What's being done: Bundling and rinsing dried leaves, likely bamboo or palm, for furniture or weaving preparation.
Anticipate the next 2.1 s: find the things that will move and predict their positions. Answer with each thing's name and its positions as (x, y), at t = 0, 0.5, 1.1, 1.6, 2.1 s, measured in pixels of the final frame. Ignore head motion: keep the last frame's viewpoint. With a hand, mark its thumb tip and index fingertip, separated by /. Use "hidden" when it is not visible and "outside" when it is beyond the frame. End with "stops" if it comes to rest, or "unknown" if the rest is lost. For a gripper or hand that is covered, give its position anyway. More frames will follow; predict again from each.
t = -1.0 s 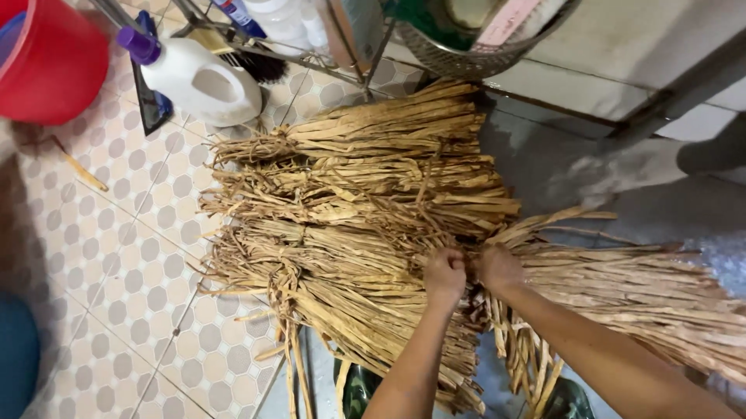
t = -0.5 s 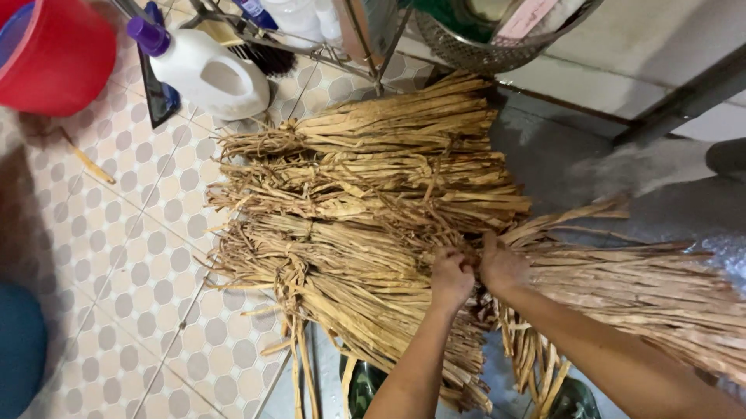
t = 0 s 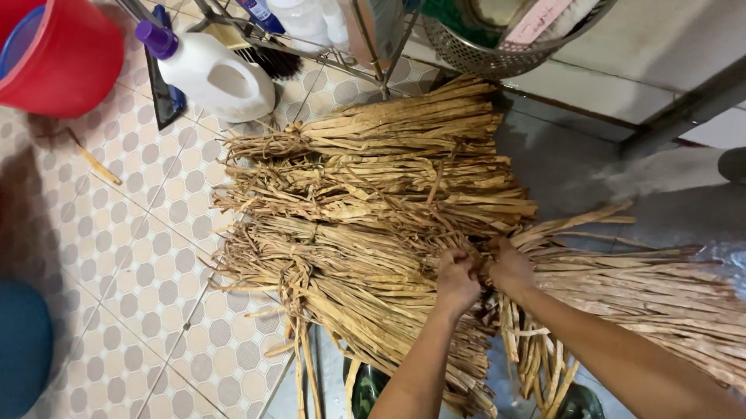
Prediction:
tied bundle of dried leaves: (565, 286) (558, 288) (565, 280) (597, 271) (618, 238)
left hand: (470, 272)/(473, 263) (481, 260)/(477, 250) (490, 251)/(478, 248) (545, 243)/(525, 218) (574, 143)/(526, 154)
right hand: (485, 264)/(495, 242) (490, 257)/(493, 249) (500, 252)/(503, 244) (543, 225)/(541, 209) (612, 180)/(613, 173)

